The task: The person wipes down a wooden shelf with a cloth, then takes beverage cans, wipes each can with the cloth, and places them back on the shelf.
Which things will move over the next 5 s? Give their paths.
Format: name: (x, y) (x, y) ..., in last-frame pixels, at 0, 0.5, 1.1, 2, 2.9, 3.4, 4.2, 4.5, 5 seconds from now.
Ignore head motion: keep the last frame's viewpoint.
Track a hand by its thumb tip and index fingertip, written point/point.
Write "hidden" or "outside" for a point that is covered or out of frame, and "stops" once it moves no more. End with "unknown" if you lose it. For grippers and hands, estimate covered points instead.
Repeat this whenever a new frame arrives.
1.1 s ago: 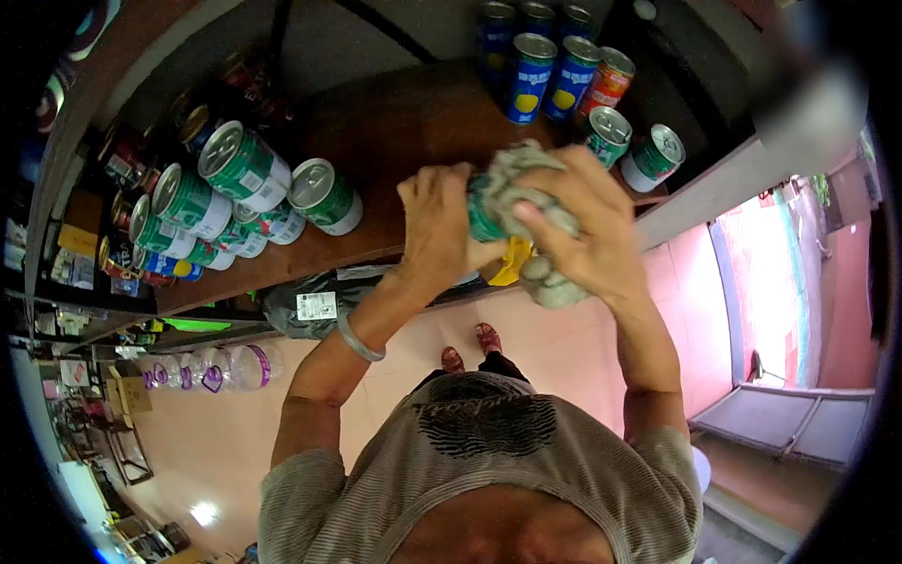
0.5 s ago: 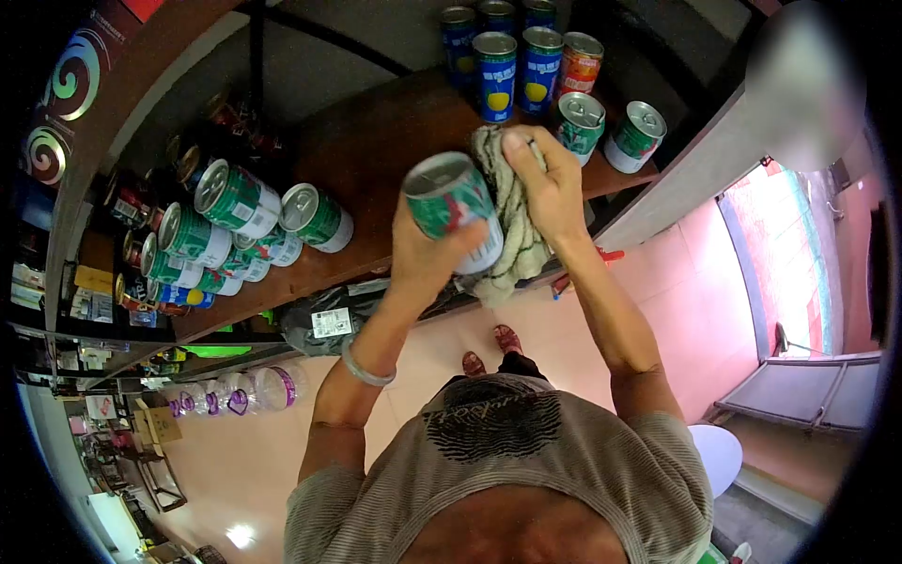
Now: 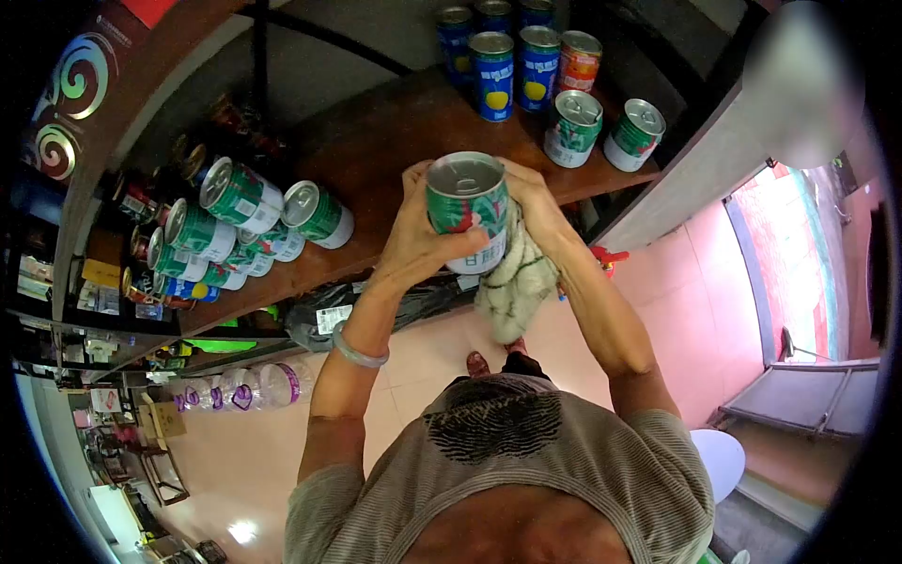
green and white beverage can: (468, 211) (402, 253) (351, 319) (404, 310) (387, 309) (383, 287) (419, 336) (385, 332) (367, 143)
beige cloth with dark stripes: (514, 275) (476, 219) (382, 170) (406, 157) (369, 141) (348, 145) (393, 109) (396, 112) (463, 194)
left hand: (480, 227)/(448, 169) (449, 272)/(392, 222) (398, 330)/(332, 292) (454, 331)/(382, 271) (430, 339)/(373, 274) (420, 316)/(369, 255) (455, 361)/(403, 295) (431, 350)/(362, 294) (408, 141)/(349, 137)
right hand: (496, 160)/(476, 176) (430, 131)/(436, 136) (307, 151)/(292, 130) (392, 108)/(401, 95) (411, 166)/(429, 130) (344, 163)/(322, 144) (386, 101)/(399, 84) (394, 108)/(410, 91) (470, 201)/(467, 175)

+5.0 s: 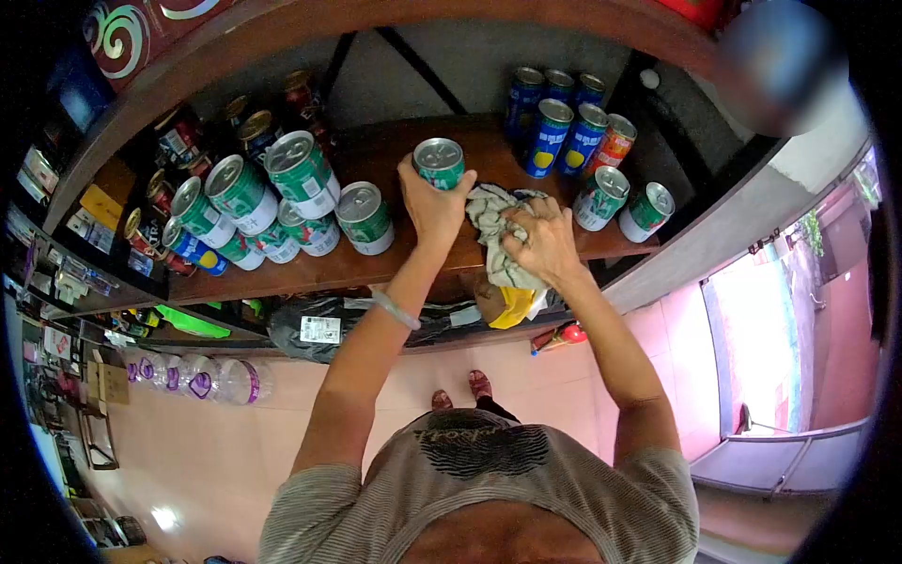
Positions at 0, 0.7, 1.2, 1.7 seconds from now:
green and white beverage can: (438, 165) (408, 126) stops
beige cloth with dark stripes: (503, 233) (516, 233) (514, 231) (511, 200)
blue can with yellow lemon picture: (547, 138) (547, 138) (519, 129) (474, 179)
left hand: (472, 174)/(417, 155) (495, 134)/(429, 111) (536, 135)/(504, 114) (493, 203)/(465, 156)
right hand: (509, 240)/(510, 217) (505, 244)/(512, 213) (508, 246)/(516, 217) (519, 165)/(499, 163)

